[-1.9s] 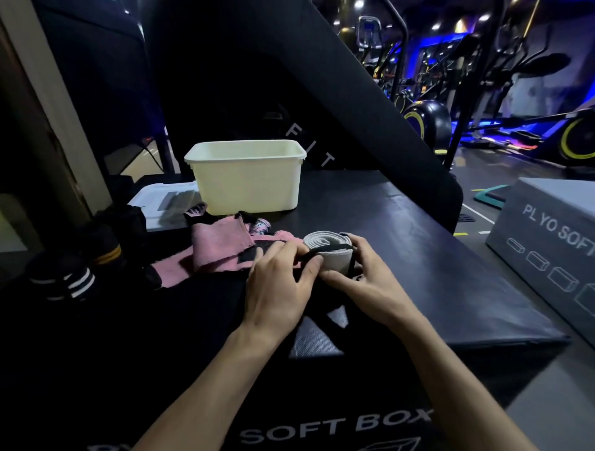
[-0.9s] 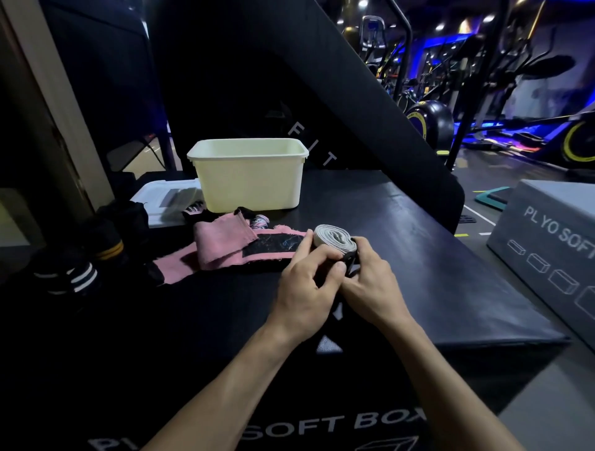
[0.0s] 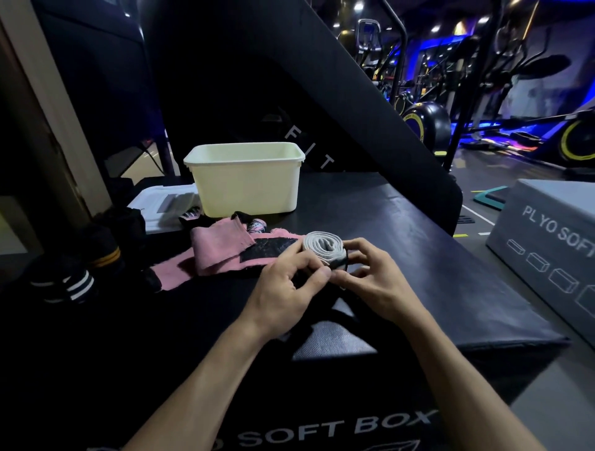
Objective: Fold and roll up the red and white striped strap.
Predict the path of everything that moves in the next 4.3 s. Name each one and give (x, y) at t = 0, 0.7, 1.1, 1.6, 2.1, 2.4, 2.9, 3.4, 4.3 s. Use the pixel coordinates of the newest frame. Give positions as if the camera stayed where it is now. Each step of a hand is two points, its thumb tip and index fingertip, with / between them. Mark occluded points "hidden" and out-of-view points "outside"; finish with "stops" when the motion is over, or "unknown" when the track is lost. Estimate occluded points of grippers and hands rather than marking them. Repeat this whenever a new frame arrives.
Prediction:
red and white striped strap: (324, 251) (319, 251) (325, 252) (339, 260) (336, 269) (341, 265) (325, 267) (313, 263) (308, 266)
left hand: (328, 270)/(324, 279) (313, 265)/(313, 277) (320, 270)/(302, 261) (315, 266)/(316, 241) (319, 280)/(309, 268) (312, 272)/(309, 269) (288, 272)/(291, 266) (298, 262)/(294, 262) (276, 259)/(277, 256)
right hand: (324, 273)/(332, 250) (321, 265)/(323, 232) (328, 263)/(326, 238) (368, 233)/(335, 245) (356, 228)/(319, 257) (358, 229)/(318, 253) (317, 272)/(328, 235) (292, 280)/(315, 231) (315, 251)/(297, 248)

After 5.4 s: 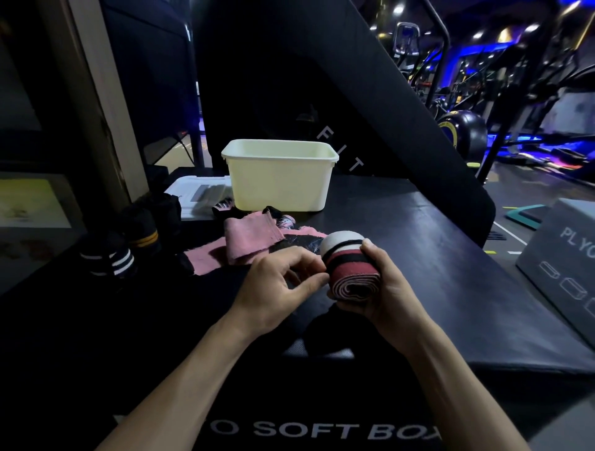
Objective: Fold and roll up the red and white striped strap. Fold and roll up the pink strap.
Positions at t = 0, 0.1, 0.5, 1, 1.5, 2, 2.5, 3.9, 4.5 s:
red and white striped strap: (350, 266) (351, 267) (343, 266) (321, 267) (226, 276) (195, 198) (185, 208) (192, 209) (192, 209)
pink wrist strap: (252, 234) (252, 234) (252, 234) (252, 234) (252, 234) (252, 234) (252, 234) (349, 242) (366, 208)
pink wrist strap: (294, 240) (294, 240) (294, 240) (294, 240) (294, 240) (218, 254) (230, 256) (283, 240) (238, 207)
left hand: (327, 275)/(324, 270) (329, 276)/(325, 272) (318, 275)/(314, 278) (291, 275)/(291, 273) (186, 271)/(186, 273) (175, 270)/(186, 258) (197, 261)/(202, 258) (259, 209)/(255, 200) (269, 78)/(264, 96)
right hand: (361, 243)/(333, 254) (361, 241)/(330, 256) (347, 245)/(329, 257) (322, 248)/(317, 254) (226, 267)/(232, 247) (183, 195)/(212, 173) (177, 218)/(192, 199) (357, 247)/(341, 226) (366, 180)/(361, 151)

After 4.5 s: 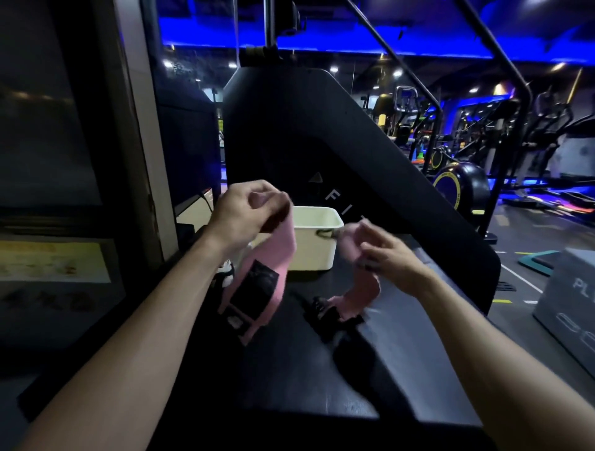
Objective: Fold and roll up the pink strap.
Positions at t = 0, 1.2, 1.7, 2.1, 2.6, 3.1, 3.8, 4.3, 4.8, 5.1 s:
pink wrist strap: (364, 279) (420, 311) (408, 312) (399, 316) (400, 325) (398, 343) stops
pink wrist strap: (259, 279) (330, 296) (330, 296) (330, 296) (330, 296) (304, 303) (322, 279) (323, 274) (311, 290) (309, 291)
left hand: (287, 193)/(283, 204) (387, 222)/(372, 183) (387, 307)/(388, 288) (380, 314)/(385, 296) (377, 325)/(383, 308) (362, 307)/(367, 301) (291, 269)/(296, 254) (298, 253)/(297, 254) (286, 249)/(287, 247) (273, 223)/(281, 223)
right hand: (365, 253)/(360, 228) (421, 235)/(417, 209) (417, 251)/(419, 233) (391, 282)/(387, 281) (397, 307)/(397, 291) (405, 381)/(391, 340) (327, 275)/(333, 284) (325, 258)/(328, 255) (307, 279)/(312, 270) (322, 288)/(325, 287)

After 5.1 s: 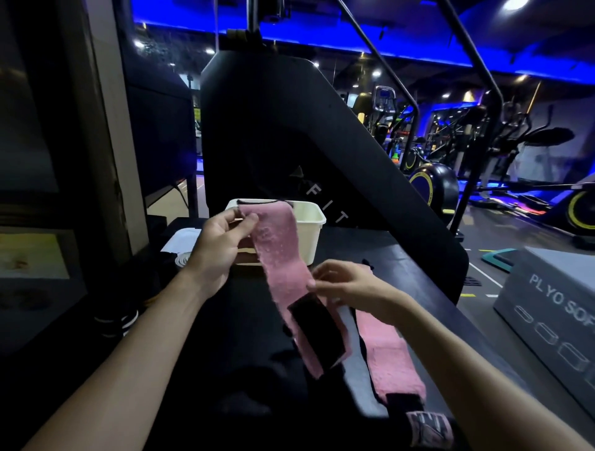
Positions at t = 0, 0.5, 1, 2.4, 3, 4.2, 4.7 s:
pink wrist strap: (384, 346) (384, 346) (384, 346) (384, 346) (406, 366) (416, 370) (409, 369)
pink wrist strap: (293, 288) (313, 265) (335, 295) (377, 332) (382, 349) (389, 345) (387, 345)
left hand: (256, 216)/(265, 217) (315, 265)/(315, 254) (369, 301)/(374, 287) (377, 316)/(385, 325) (382, 441)/(376, 425) (422, 393)/(434, 383) (410, 396)/(427, 390)
right hand: (307, 285)/(309, 284) (336, 194)/(331, 195) (376, 196)/(362, 199) (376, 291)/(384, 292) (411, 384)/(421, 412) (434, 401)/(442, 399) (426, 391)/(441, 389)

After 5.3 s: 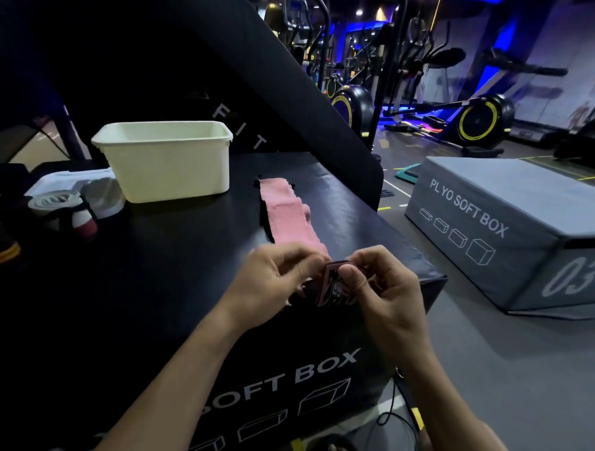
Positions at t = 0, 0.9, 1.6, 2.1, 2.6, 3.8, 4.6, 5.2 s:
pink wrist strap: (306, 228) (314, 234) (306, 217) (311, 220) (323, 223) (332, 220) (334, 218) (338, 220)
pink wrist strap: (293, 229) (305, 236) (298, 219) (303, 222) (316, 224) (324, 221) (327, 220) (331, 221)
left hand: (319, 260)/(326, 261) (283, 213)/(283, 204) (294, 207)/(296, 196) (305, 195)/(310, 193) (306, 202)/(314, 191) (304, 203)/(297, 167) (304, 189)/(317, 183) (315, 205)/(333, 194)
right hand: (341, 265)/(347, 271) (342, 245)/(337, 266) (307, 219)/(307, 233) (310, 228)/(313, 243) (340, 222)/(345, 241) (360, 223)/(364, 243) (351, 230)/(359, 248) (348, 230)/(358, 247)

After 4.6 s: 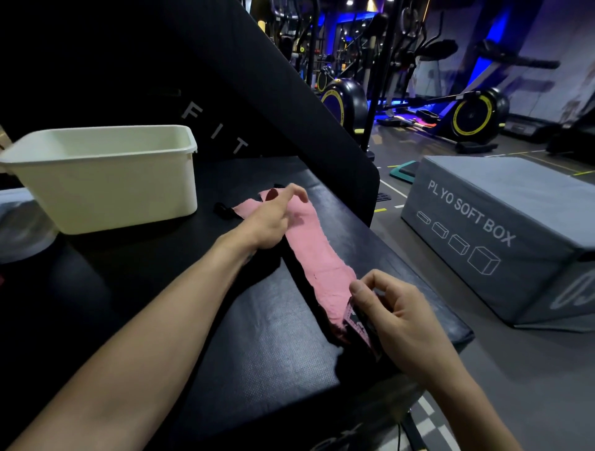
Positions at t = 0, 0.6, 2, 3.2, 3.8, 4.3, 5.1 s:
pink wrist strap: (325, 257) (331, 260) (341, 265) (333, 288) (332, 288) (327, 261) (337, 290)
pink wrist strap: (316, 259) (321, 261) (331, 267) (322, 287) (320, 287) (318, 261) (328, 290)
left hand: (287, 211)/(304, 204) (301, 233)/(324, 219) (315, 229)/(325, 231) (333, 362)/(337, 337) (341, 386)/(346, 352) (354, 313)/(366, 303) (340, 304)/(340, 285)
right hand: (349, 284)/(360, 308) (345, 283)/(359, 308) (355, 303)/(361, 329) (348, 352)/(347, 348) (360, 373)/(365, 373) (359, 405)/(362, 404) (359, 433)/(365, 444)

